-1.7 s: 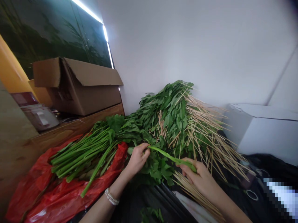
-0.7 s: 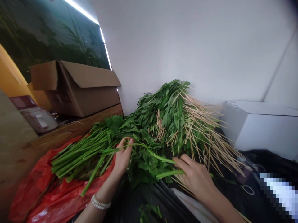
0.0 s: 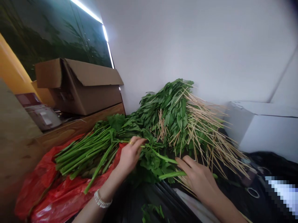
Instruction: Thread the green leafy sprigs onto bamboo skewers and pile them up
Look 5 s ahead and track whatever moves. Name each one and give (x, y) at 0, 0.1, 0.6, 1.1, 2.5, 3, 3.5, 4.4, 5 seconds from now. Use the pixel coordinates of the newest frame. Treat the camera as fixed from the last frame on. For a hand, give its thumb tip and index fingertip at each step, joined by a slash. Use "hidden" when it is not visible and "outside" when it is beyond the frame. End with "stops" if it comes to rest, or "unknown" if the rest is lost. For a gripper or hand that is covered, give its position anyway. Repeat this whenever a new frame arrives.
thick green stalk, bent: (170, 160) (171, 160) (172, 159) (178, 151) hidden hidden hidden hidden hidden
long green stalk with leafy shoots: (101, 165) (101, 165) (101, 165) (101, 165) (101, 165) (101, 165) (111, 163) (153, 169) (158, 179)
left hand: (139, 145)/(145, 141) (144, 149)/(152, 144) (144, 149)/(146, 151) (113, 118)/(118, 118) unknown
right hand: (189, 170)/(176, 159) (190, 169)/(177, 158) (190, 167)/(178, 158) (186, 160)/(183, 157) (175, 174)/(171, 168) (176, 174)/(172, 170) (174, 174)/(172, 176) (173, 188)/(157, 175) (206, 220)/(172, 200)

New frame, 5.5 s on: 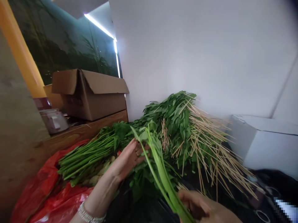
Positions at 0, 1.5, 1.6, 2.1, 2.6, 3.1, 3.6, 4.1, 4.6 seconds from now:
long green stalk with leafy shoots: (164, 177) (171, 176) (171, 177) (167, 177) (172, 180) (172, 175) (173, 162) (172, 168) (171, 168)
left hand: (140, 144)/(142, 137) (164, 183)/(164, 185) (163, 182)/(163, 186) (153, 162)/(154, 161) (170, 184)/(170, 182) (125, 137)/(129, 138) (144, 146)/(144, 142) (154, 156)/(159, 153) (149, 149)/(152, 150)
right hand: outside/(176, 209) (176, 186)/(175, 194) (175, 186)/(175, 193) (176, 186)/(169, 180) (176, 189)/(172, 190) (177, 184)/(174, 180) (185, 177)/(182, 172) (183, 180)/(179, 176) (182, 178)/(178, 175)

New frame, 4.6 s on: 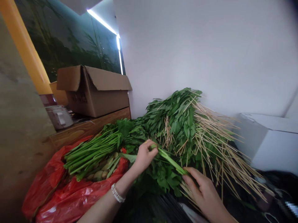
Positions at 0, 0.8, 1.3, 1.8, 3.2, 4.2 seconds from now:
long green stalk with leafy shoots: (176, 165) (190, 159) (188, 162) (193, 158) (193, 160) (186, 164)
left hand: (152, 146)/(155, 147) (162, 144)/(163, 141) (156, 144)/(159, 145) (153, 141)/(156, 140) (131, 126)/(134, 129) (155, 147)/(159, 147)
right hand: (186, 176)/(182, 172) (197, 165)/(191, 170) (194, 165)/(192, 175) (200, 163)/(193, 168) (200, 163)/(193, 170) (193, 168)/(191, 177)

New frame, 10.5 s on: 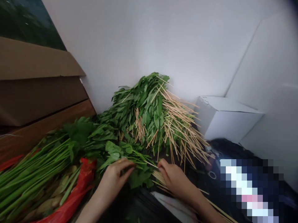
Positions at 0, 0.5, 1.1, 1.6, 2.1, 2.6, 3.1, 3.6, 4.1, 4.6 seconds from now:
bamboo skewer: (154, 166) (154, 164) (151, 163) (151, 164) (150, 164) (149, 167) (149, 174) (161, 162) (152, 166) (150, 165)
green sprig with lobed leaf: hidden (115, 139) (138, 160) (139, 163) (139, 163) (139, 165) (147, 176) (165, 182) (147, 182) (146, 181)
green sprig with long leaf: hidden hidden hidden hidden hidden hidden hidden (126, 160) (132, 161) (133, 162)
left hand: (132, 169)/(135, 167) (122, 144)/(122, 140) (140, 158)/(141, 158) (140, 160)/(141, 161) (141, 161)/(141, 160) (141, 164)/(140, 163) (150, 178)/(150, 176) (133, 163)/(136, 159) (137, 161)/(139, 157) (138, 162)/(138, 160)
right hand: (161, 168)/(158, 170) (160, 168)/(158, 170) (160, 172)/(152, 163) (160, 173)/(153, 165) (161, 172)/(153, 164) (161, 175)/(152, 167) (158, 179)/(152, 175) (166, 169)/(163, 165) (161, 173)/(156, 167) (160, 172)/(154, 168)

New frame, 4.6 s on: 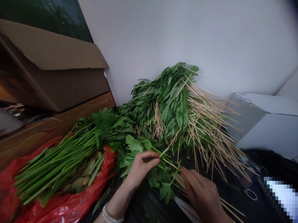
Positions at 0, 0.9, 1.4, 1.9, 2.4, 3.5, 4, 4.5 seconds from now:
bamboo skewer: (175, 166) (173, 166) (173, 166) (173, 166) (173, 166) (172, 171) (170, 183) (168, 177)
green sprig with lobed leaf: (171, 183) (171, 184) (170, 183) (170, 184) (170, 184) (169, 185) (169, 193) (168, 191)
green sprig with long leaf: (156, 159) (158, 160) (158, 160) (158, 160) (158, 160) (161, 167) (160, 184) (161, 183)
left hand: (161, 160)/(161, 157) (162, 161)/(163, 159) (162, 161)/(162, 159) (163, 161)/(162, 158) (162, 161)/(162, 159) (167, 169)/(165, 167) (151, 152)/(156, 152) (158, 164)/(160, 163)
right hand: (187, 177)/(179, 170) (185, 177)/(177, 169) (185, 179)/(177, 170) (185, 178)/(178, 170) (185, 178)/(177, 170) (184, 182)/(175, 175) (181, 187)/(180, 193) (180, 184)/(175, 184)

